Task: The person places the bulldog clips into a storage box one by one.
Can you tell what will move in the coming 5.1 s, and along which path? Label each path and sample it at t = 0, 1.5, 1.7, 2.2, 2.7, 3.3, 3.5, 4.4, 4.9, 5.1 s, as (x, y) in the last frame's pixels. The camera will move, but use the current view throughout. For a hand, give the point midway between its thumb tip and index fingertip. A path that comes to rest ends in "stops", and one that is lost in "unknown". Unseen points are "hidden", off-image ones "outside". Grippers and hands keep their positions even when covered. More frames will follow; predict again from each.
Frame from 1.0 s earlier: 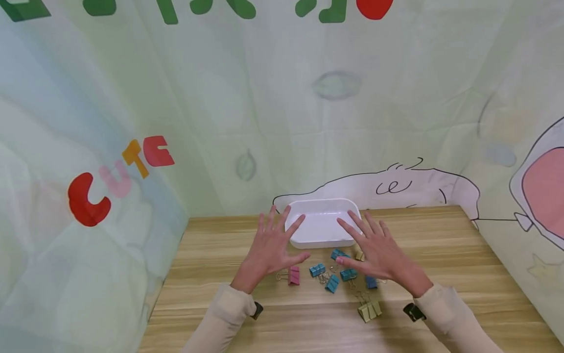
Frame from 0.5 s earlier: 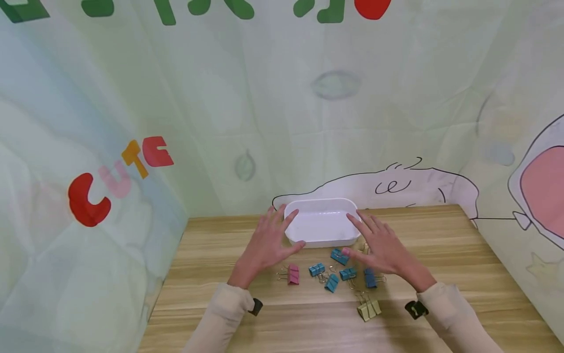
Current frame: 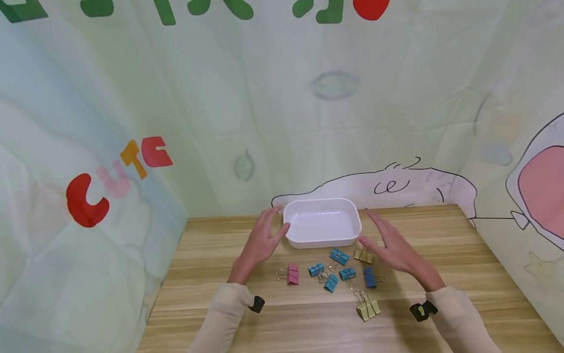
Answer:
dark blue bulldog clip: (369, 277) (369, 277) (369, 279) (368, 278) (374, 270) (365, 238) (357, 231) (334, 229) stops
left hand: (276, 215) (275, 225) stops
right hand: (353, 223) (362, 270) (359, 275) (359, 277) (365, 266) (356, 236) (347, 229) (328, 214) (340, 236) (344, 252)

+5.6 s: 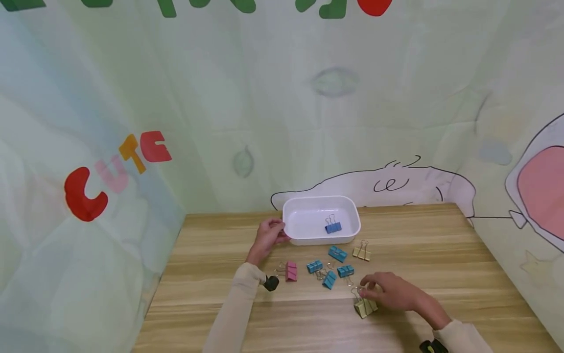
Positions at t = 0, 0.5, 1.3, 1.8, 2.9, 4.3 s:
large yellow bulldog clip: (366, 308) (363, 308) (363, 297) (357, 279) (329, 232) (317, 231)
right hand: (348, 289) (350, 303) (351, 292) (347, 274) (317, 222) (353, 232)

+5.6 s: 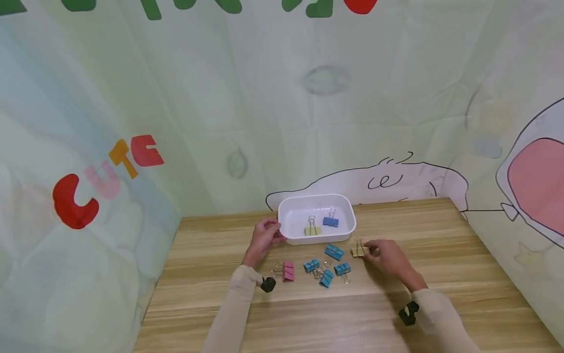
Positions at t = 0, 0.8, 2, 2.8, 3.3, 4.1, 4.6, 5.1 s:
smaller yellow bulldog clip: (358, 251) (365, 227) (331, 218) (319, 230) stops
right hand: (353, 250) (357, 225) (321, 211) (327, 219) (333, 246) (329, 264) (326, 267) (328, 269)

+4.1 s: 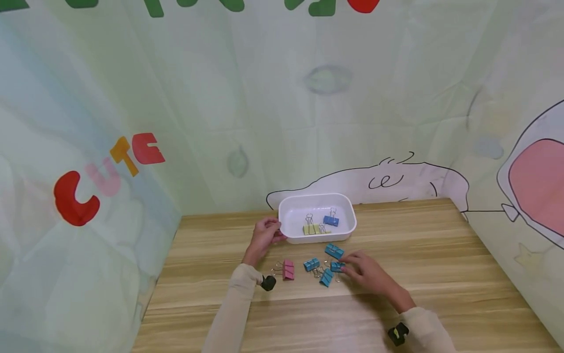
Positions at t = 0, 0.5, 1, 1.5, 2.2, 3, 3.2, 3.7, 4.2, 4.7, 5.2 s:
teal bulldog clip: (337, 267) (336, 267) (337, 269) (345, 257) (346, 211) (335, 229) stops
right hand: (329, 263) (326, 267) (328, 269) (333, 259) (335, 212) (334, 203) (333, 205) (332, 226) (328, 244) (324, 251) (324, 252)

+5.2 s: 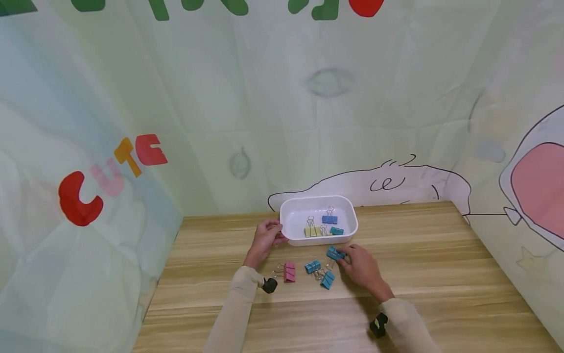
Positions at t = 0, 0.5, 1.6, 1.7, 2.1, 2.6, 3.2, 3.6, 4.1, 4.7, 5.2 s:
teal bulldog clip: (335, 254) (339, 252) (311, 221) (308, 218) (302, 210) (294, 225) stops
right hand: (325, 254) (330, 252) (303, 220) (300, 217) (293, 208) (290, 205) (306, 229) (314, 258) (314, 277) (316, 287) (321, 285)

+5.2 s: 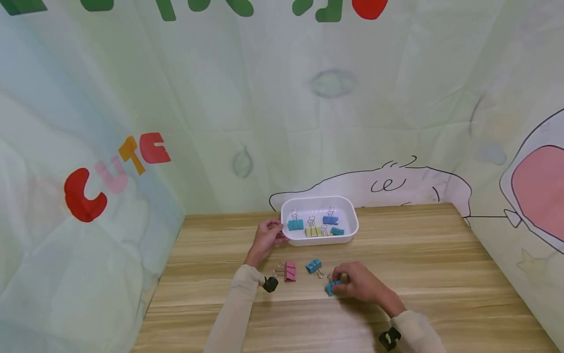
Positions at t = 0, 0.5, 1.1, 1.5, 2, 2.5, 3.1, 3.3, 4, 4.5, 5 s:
teal bulldog clip: (332, 287) (333, 262) (312, 231) (307, 221) (302, 218) (306, 232) stops
right hand: (321, 285) (320, 261) (303, 229) (297, 217) (290, 214) (291, 214) (301, 240) (302, 249) (306, 263) (302, 267) (301, 268)

